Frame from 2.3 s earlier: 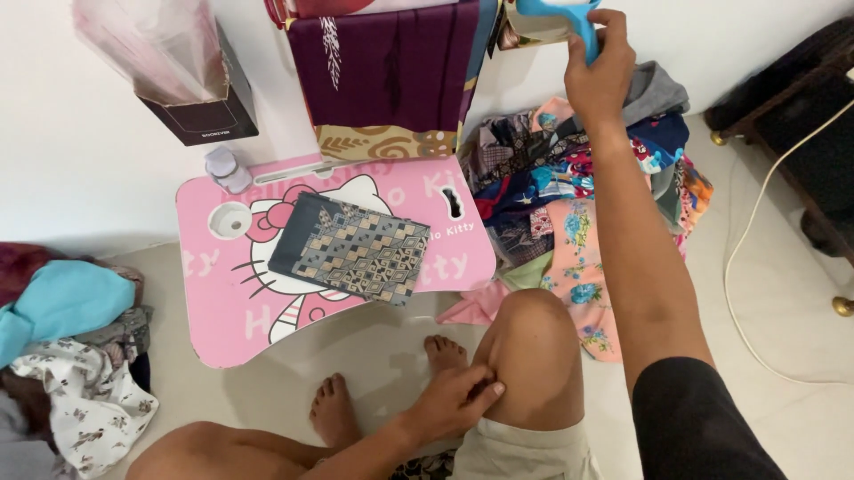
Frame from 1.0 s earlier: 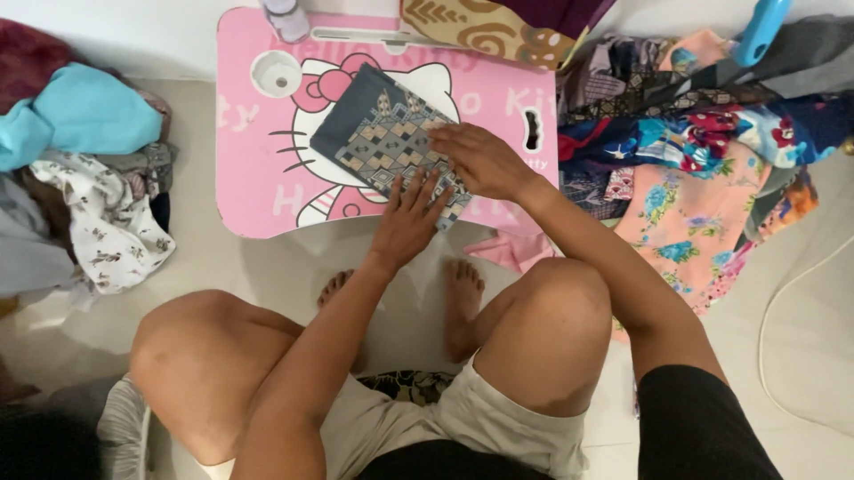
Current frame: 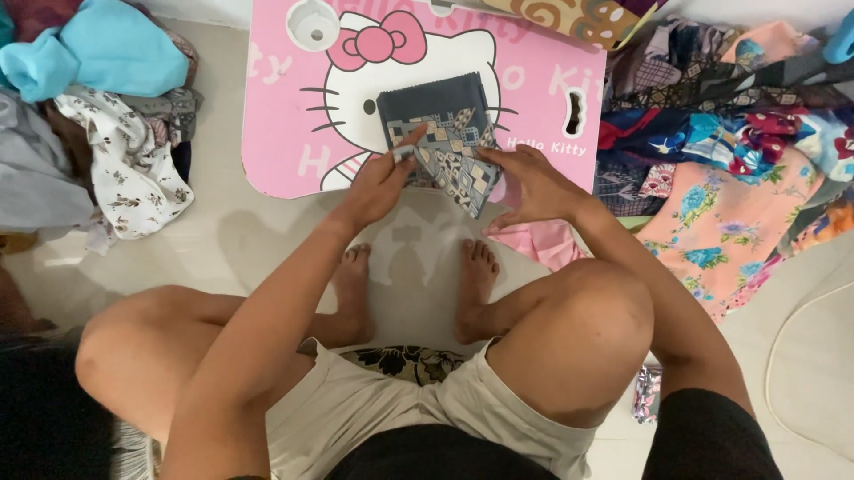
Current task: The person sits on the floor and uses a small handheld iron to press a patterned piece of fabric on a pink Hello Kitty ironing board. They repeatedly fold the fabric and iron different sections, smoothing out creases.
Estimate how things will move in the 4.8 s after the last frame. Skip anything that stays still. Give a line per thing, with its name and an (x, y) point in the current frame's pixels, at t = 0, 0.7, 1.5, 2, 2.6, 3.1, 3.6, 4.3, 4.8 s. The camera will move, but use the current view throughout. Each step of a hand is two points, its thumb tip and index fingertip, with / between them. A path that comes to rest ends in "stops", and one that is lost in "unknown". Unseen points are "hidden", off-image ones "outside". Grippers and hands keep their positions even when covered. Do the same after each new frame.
gray and beige geometric patterned cloth: (440, 137) (446, 132) (439, 124) (439, 126) (437, 123) (441, 132) (479, 125) (490, 123) (492, 144)
blue-handled lint roller: (845, 36) (845, 36) (845, 36) (845, 36) (845, 36) (845, 36) (845, 36) outside (710, 73)
left hand: (406, 159)/(423, 124) (407, 104)/(396, 122) (399, 135)/(390, 123) (403, 135)/(377, 110) (435, 132)/(420, 94) (436, 145)/(403, 106) (460, 150)/(434, 98) (489, 179)/(432, 131) (498, 246)/(490, 184)
right hand: (490, 236)/(476, 148) (489, 131)/(498, 143) (487, 117)/(493, 126) (483, 124)/(493, 121) (444, 122)/(449, 79) (450, 127)/(460, 82) (615, 159)/(628, 124) outside (710, 143)/(755, 90)

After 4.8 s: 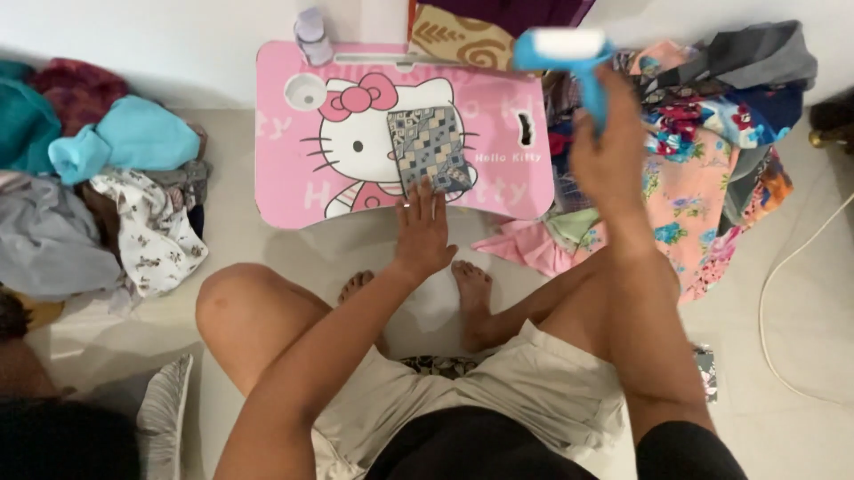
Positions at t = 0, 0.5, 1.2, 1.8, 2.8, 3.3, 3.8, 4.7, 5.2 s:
gray and beige geometric patterned cloth: (428, 151) (422, 156) (420, 164) (410, 157) (411, 162) (416, 156) (400, 156) (373, 161) (376, 159)
blue-handled lint roller: (574, 63) (421, 149) (441, 142) (410, 166) (428, 130) (468, 173) (459, 104) (398, 150) (367, 170)
left hand: (458, 246)/(439, 190) (447, 243)/(441, 205) (451, 235)/(458, 201) (445, 235)/(454, 213) (463, 232)/(468, 203) (481, 251)/(494, 224) (488, 169)/(447, 141) (445, 224)/(440, 183) (396, 216)/(391, 188)
right hand: (583, 111)/(600, 66) (432, 177)/(429, 149) (451, 170)/(451, 142) (419, 196)/(419, 168) (443, 148)/(442, 125) (500, 190)/(485, 162) (489, 128)/(482, 94) (426, 173)/(411, 143) (384, 199)/(375, 169)

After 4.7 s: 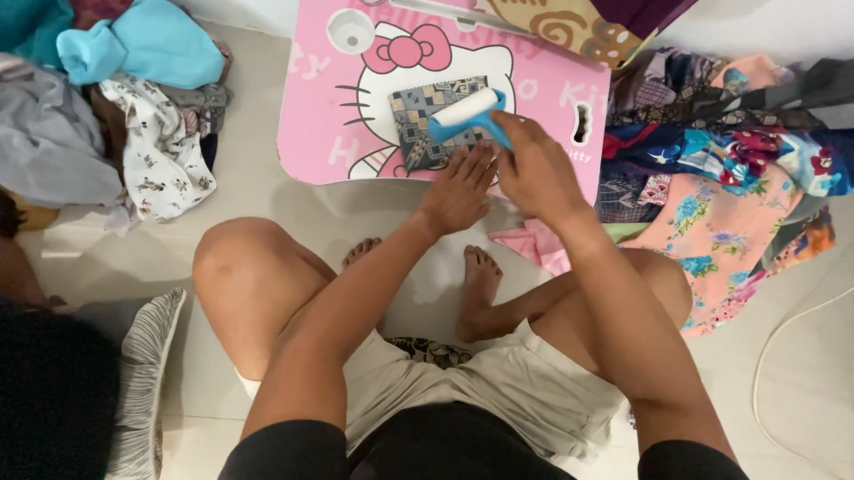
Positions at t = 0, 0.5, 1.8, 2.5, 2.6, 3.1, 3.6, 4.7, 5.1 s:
gray and beige geometric patterned cloth: (444, 124) (452, 123) (426, 117) (433, 110) (436, 116) (452, 110) (466, 118) (447, 109) (443, 109)
blue-handled lint roller: (474, 117) (427, 132) (417, 100) (411, 122) (422, 109) (438, 136) (443, 92) (487, 73) (505, 74)
left hand: (492, 205)/(497, 161) (445, 187)/(445, 156) (522, 198)/(499, 137) (524, 194)/(515, 166) (507, 191)/(507, 177) (476, 185)/(470, 156) (482, 200)/(477, 168) (476, 209)/(471, 146) (489, 204)/(493, 147)
right hand: (500, 149)/(492, 112) (441, 167)/(438, 132) (453, 104)/(430, 87) (448, 137)/(422, 111) (456, 128)/(434, 101) (456, 166)/(456, 134) (455, 121)/(458, 96) (522, 78)/(508, 59) (542, 87)/(531, 63)

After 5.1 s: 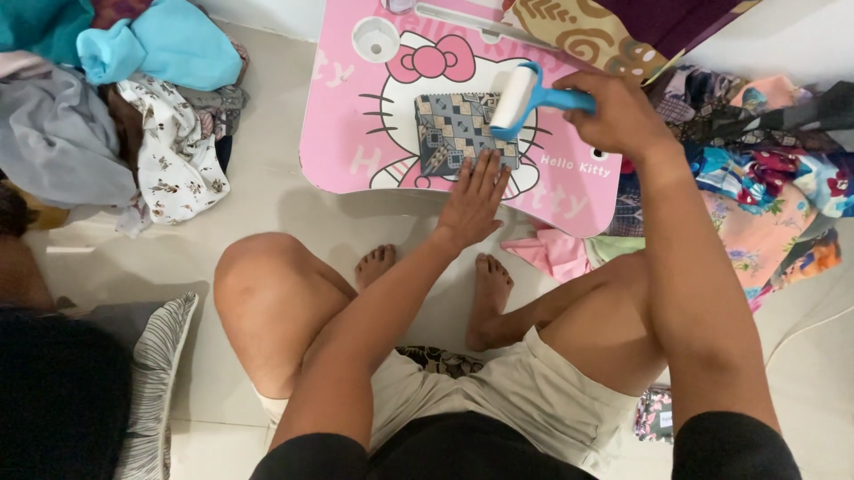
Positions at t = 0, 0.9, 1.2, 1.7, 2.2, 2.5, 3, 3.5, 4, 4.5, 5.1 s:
blue-handled lint roller: (530, 99) (454, 92) (490, 110) (531, 135) (459, 127) (440, 128) (436, 150) (447, 85) (527, 123) (519, 103) (428, 118)
left hand: (503, 224)/(510, 167) (501, 225)/(512, 177) (474, 206)/(474, 168) (454, 194)/(441, 149) (474, 209)/(473, 169) (482, 222)/(474, 183) (482, 223)/(473, 185) (477, 202)/(463, 158) (468, 206)/(444, 152) (513, 218)/(502, 159) (518, 218)/(502, 167)
right hand: (567, 113)/(556, 88) (483, 111)/(474, 80) (530, 123)/(508, 96) (572, 139)/(546, 125) (477, 158)/(474, 126) (442, 159)/(449, 131) (443, 179)/(447, 155) (478, 100)/(472, 71) (566, 131)/(550, 115) (555, 123)/(541, 92) (448, 139)/(440, 123)

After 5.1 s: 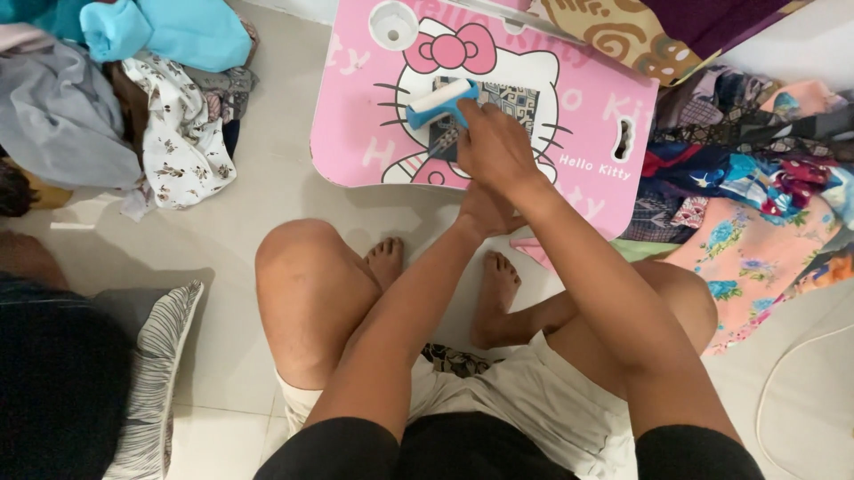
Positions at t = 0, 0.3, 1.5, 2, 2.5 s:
blue-handled lint roller: (447, 107) (457, 82) (455, 117) (516, 89) (560, 97)
left hand: (533, 213)/(518, 160) (538, 219)/(524, 155) (522, 222)/(521, 158) (486, 178)/(467, 129) (521, 209)/(521, 157)
right hand: (466, 129)/(459, 112) (496, 107)/(478, 71) (493, 128)/(477, 107) (554, 104)/(543, 82) (598, 119)/(587, 85)

